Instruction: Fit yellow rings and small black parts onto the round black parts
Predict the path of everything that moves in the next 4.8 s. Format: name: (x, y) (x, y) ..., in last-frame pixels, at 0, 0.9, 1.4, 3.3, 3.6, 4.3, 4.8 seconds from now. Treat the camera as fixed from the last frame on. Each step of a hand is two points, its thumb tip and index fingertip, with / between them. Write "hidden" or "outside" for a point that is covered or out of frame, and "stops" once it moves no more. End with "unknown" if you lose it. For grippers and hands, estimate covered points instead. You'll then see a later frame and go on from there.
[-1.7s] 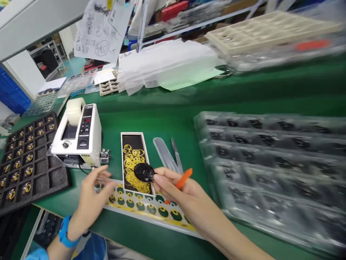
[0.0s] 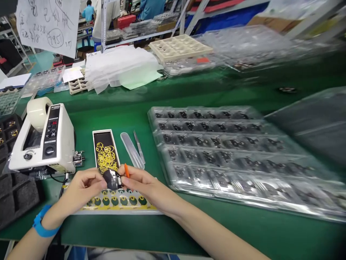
orange stick tool: (126, 172) (126, 173) (124, 175) (142, 130) (169, 140) (125, 175) (125, 176)
round black part: (112, 180) (111, 181) (109, 182) (119, 114) stops
round black part: hidden hidden hidden outside (61, 218) (93, 168) (95, 168)
left hand: (110, 181)/(102, 192) (109, 184)/(104, 194) (109, 182)/(94, 190) outside (83, 216)/(75, 216) (92, 169)/(98, 158) (94, 171)/(98, 157)
right hand: (119, 177)/(122, 182) (118, 179)/(124, 184) (116, 181)/(124, 187) (130, 133)/(133, 136) (156, 129)/(147, 140) (119, 174)/(114, 178) (119, 177)/(111, 180)

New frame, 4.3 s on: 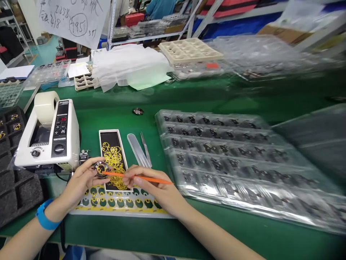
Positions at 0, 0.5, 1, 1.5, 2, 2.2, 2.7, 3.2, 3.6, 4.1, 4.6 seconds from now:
orange stick tool: (137, 178) (138, 179) (133, 191) (136, 186) (153, 179) (158, 171) (155, 168) (154, 169) (160, 169) (132, 171) (118, 173)
round black part: (101, 168) (104, 169) (102, 167) (106, 173) (104, 177) (104, 183) (100, 177) (98, 182) (104, 180) (111, 177) (111, 181)
left hand: (101, 169)/(106, 158) (103, 171)/(107, 157) (99, 169)/(103, 158) (106, 172)/(108, 161) (112, 181)/(109, 170) (110, 176)/(106, 176) (103, 169)/(109, 168) (110, 184)/(109, 177) (109, 179)/(113, 172) (116, 188)/(115, 166) (121, 195)/(115, 173)
right hand: (132, 177)/(125, 180) (132, 180)/(123, 182) (129, 194)/(117, 194) (131, 184)/(118, 180) (146, 179)/(134, 180) (153, 170)/(141, 171) (151, 165)/(140, 167) (151, 166)/(139, 169) (158, 160)/(151, 177) (116, 175)/(119, 181) (117, 177)/(118, 183)

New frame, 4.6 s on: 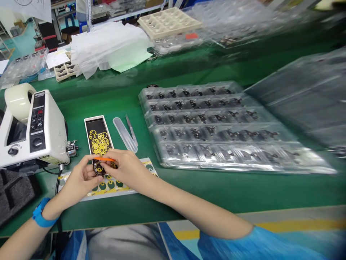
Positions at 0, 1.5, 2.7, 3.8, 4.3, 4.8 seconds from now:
orange stick tool: (105, 159) (126, 148) (207, 115) (120, 183) (118, 151) (116, 154)
round black part: (99, 167) (90, 160) (89, 160) (97, 168) (100, 165) (99, 165)
left hand: (108, 178)/(102, 160) (94, 167)/(93, 147) (89, 161)/(88, 149) (99, 170)/(98, 177) (101, 173)/(104, 153) (102, 174)/(104, 155)
right hand: (104, 163)/(106, 168) (108, 155)/(107, 161) (196, 130)/(211, 128) (106, 171)/(100, 176) (100, 161)/(107, 165) (99, 163)/(106, 167)

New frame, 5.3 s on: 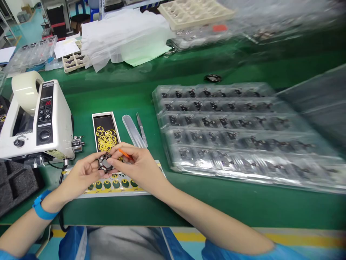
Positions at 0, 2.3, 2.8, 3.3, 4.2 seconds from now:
orange stick tool: (125, 155) (123, 169) (124, 151) (126, 135) (132, 172)
round black part: (106, 162) hidden hidden (111, 156) (113, 163)
left hand: (109, 173)/(110, 153) (116, 194)/(108, 171) (186, 154)/(176, 138) unknown
right hand: (109, 159)/(112, 164) (110, 195)/(117, 182) unknown

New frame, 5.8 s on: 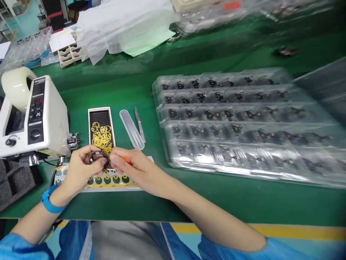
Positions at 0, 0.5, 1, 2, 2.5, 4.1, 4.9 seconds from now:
orange stick tool: (126, 160) (126, 152) (134, 169) (141, 161) (135, 149) (129, 158) (137, 142)
round black part: (100, 160) (101, 159) (102, 174) (114, 171) (119, 168) (108, 173) (119, 157)
left hand: (109, 161)/(103, 159) (109, 156)/(103, 157) (99, 174)/(102, 159) (25, 169)/(25, 178) (108, 165)/(99, 179) (115, 171)/(122, 166) (113, 192)/(110, 156)
right hand: (109, 157)/(120, 170) (110, 152)/(123, 167) (110, 174)/(121, 177) (122, 170)/(121, 171) (128, 159)/(125, 163) (122, 169)/(120, 171) (119, 152)/(116, 152)

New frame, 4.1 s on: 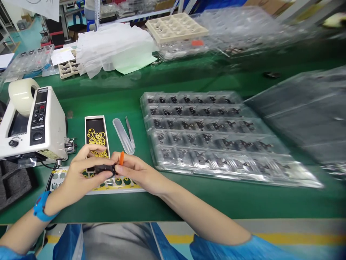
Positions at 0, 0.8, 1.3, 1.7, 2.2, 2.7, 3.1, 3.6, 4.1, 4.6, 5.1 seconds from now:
orange stick tool: (122, 159) (128, 144) (110, 103) (113, 114) (112, 126) (130, 127) (123, 134) (126, 164) (125, 165) (142, 133) (133, 135)
round black part: (104, 170) (113, 157) (107, 107) (110, 98) stops
round black part: outside outside outside outside hidden (87, 138) (86, 136) (87, 138) (98, 146) (97, 153) (97, 157)
left hand: (110, 171)/(115, 165) (107, 188)/(105, 155) outside outside (3, 176)/(2, 166) (91, 141)/(90, 127) (88, 141)/(88, 127) (90, 144)/(90, 129) (98, 151)/(99, 137) (104, 154)/(102, 147) (103, 158)/(102, 154)
right hand: (115, 167)/(114, 171) (113, 153)/(111, 154) (106, 108)/(111, 110) (109, 118)/(112, 122) (112, 128)/(116, 135) (123, 122)/(111, 136) (113, 134)/(106, 139) (115, 162)/(103, 163) (111, 159)/(101, 160) (131, 128)/(124, 137) (121, 130)/(129, 145)

